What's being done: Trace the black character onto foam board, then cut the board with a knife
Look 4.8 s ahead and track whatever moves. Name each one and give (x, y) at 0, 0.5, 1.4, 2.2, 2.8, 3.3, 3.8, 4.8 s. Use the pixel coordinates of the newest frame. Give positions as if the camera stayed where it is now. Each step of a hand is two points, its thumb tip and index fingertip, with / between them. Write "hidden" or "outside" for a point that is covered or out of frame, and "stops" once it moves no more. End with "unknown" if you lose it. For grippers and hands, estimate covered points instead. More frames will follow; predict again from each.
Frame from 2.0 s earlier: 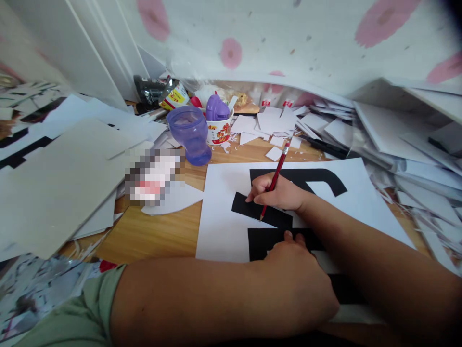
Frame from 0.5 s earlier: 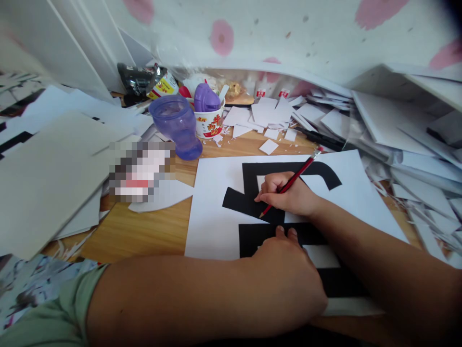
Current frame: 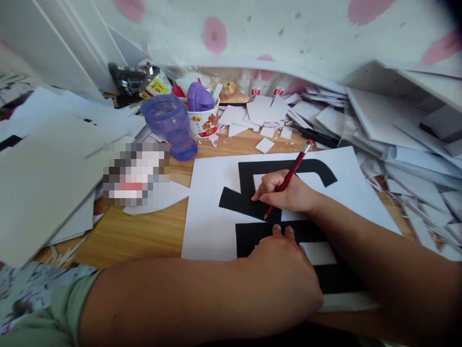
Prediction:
red pencil: (288, 179) (288, 179) outside outside outside outside outside outside
paper sheet with black character: (283, 217) (283, 217) (291, 225) (295, 224) (296, 227) (295, 231) (301, 231) (336, 150)
left hand: (298, 278)/(302, 252) (294, 276)/(302, 254) (287, 239)/(282, 247) (230, 308)/(248, 273) outside (277, 327)/(286, 308) (204, 336)/(216, 312) unknown
right hand: (258, 201)/(281, 196) (262, 201)/(285, 196) (391, 303)/(376, 275) (387, 324)/(379, 295) (396, 322)/(387, 295) (399, 323)/(388, 301) (382, 316)/(374, 285) outside

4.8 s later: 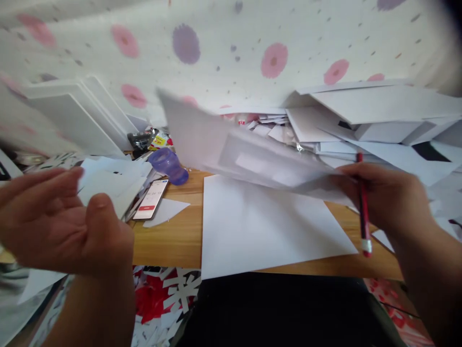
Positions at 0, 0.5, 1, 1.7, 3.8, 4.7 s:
red pencil: (363, 204) outside outside (368, 219) hidden (342, 191)
paper sheet with black character: (256, 159) (338, 55) outside (404, 120) stops
white square foam board: (267, 227) (267, 227) (267, 227) (267, 227) (256, 174) (255, 169)

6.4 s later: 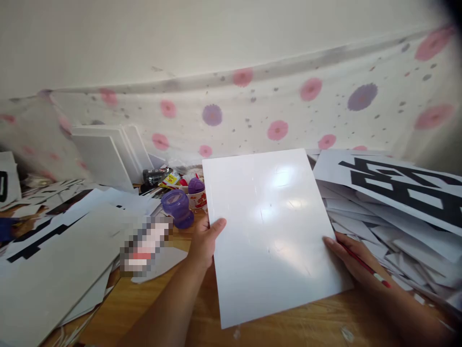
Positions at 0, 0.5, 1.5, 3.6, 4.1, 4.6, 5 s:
red pencil: hidden (366, 265) (386, 303) (366, 255) stops
white square foam board: (271, 231) (269, 238) (235, 200) (252, 299) (240, 275) (231, 257) (244, 244)
black utility knife: hidden hidden hidden (278, 197) (278, 197) (280, 189) (308, 181)
left hand: (228, 220)/(226, 214) (225, 226)/(227, 224) (197, 202)/(197, 199) unknown

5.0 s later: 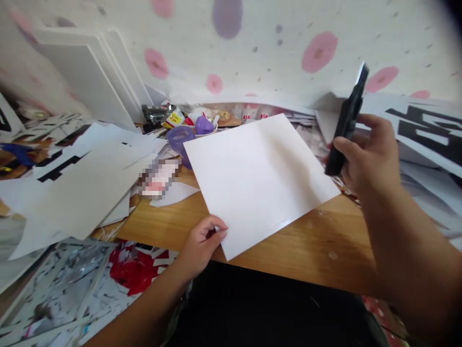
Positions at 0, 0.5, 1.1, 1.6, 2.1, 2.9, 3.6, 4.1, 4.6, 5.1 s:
white square foam board: (258, 178) (282, 183) (290, 189) (261, 196) (255, 203) (272, 183) (267, 181) stops
black utility knife: (346, 120) (407, 253) (381, 241) (344, 219) (336, 226) (363, 212) (296, 211) (293, 215) (291, 223) (295, 225)
left hand: (225, 231)/(224, 231) (259, 228)/(258, 227) (259, 214)/(269, 190) (243, 184)/(244, 163) (215, 227)/(228, 199) (245, 194)/(249, 185) (246, 194)/(254, 181) stops
right hand: (329, 142)/(349, 118) (377, 230)/(384, 209) (370, 233)/(362, 207) (338, 209)/(329, 194) (317, 221)/(316, 199) (329, 206)/(338, 194) (259, 204)/(258, 195) (258, 207)/(254, 198) (259, 212)/(254, 202) (263, 214)/(257, 204)

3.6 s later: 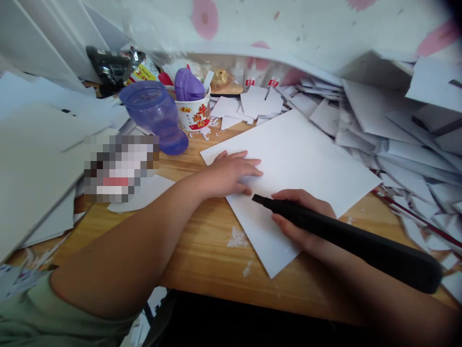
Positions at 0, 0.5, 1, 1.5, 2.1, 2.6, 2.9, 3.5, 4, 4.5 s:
black utility knife: (343, 236) (335, 242) (333, 253) (340, 259) (352, 277) (366, 295) (383, 318) outside outside outside
right hand: (275, 215)/(274, 201) (273, 220)/(268, 207) (274, 228)/(268, 213) (281, 231)/(273, 216) (287, 240)/(278, 223) (293, 249)/(285, 233) (299, 258)/(291, 241) (311, 278)/(302, 258) (325, 297)/(314, 278) (347, 326)/(338, 309)

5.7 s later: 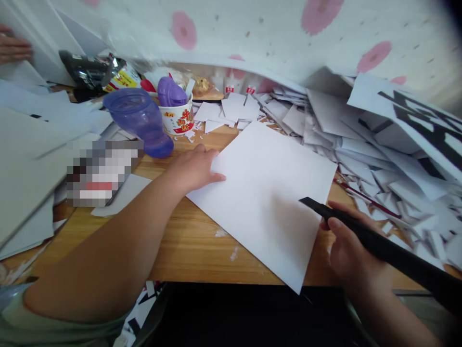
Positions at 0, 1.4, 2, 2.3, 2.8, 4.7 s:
white square foam board: (269, 191) (267, 196) (231, 182) stops
black utility knife: (383, 247) (389, 184) (375, 232) (368, 256) (361, 255) (327, 272)
left hand: (225, 177)/(217, 157) (214, 216)/(211, 212) (254, 216)/(266, 199) (255, 217)/(266, 201) (254, 217)/(266, 201) (256, 224)/(261, 194)
right hand: (329, 219)/(327, 204) (337, 167)/(335, 161) unknown

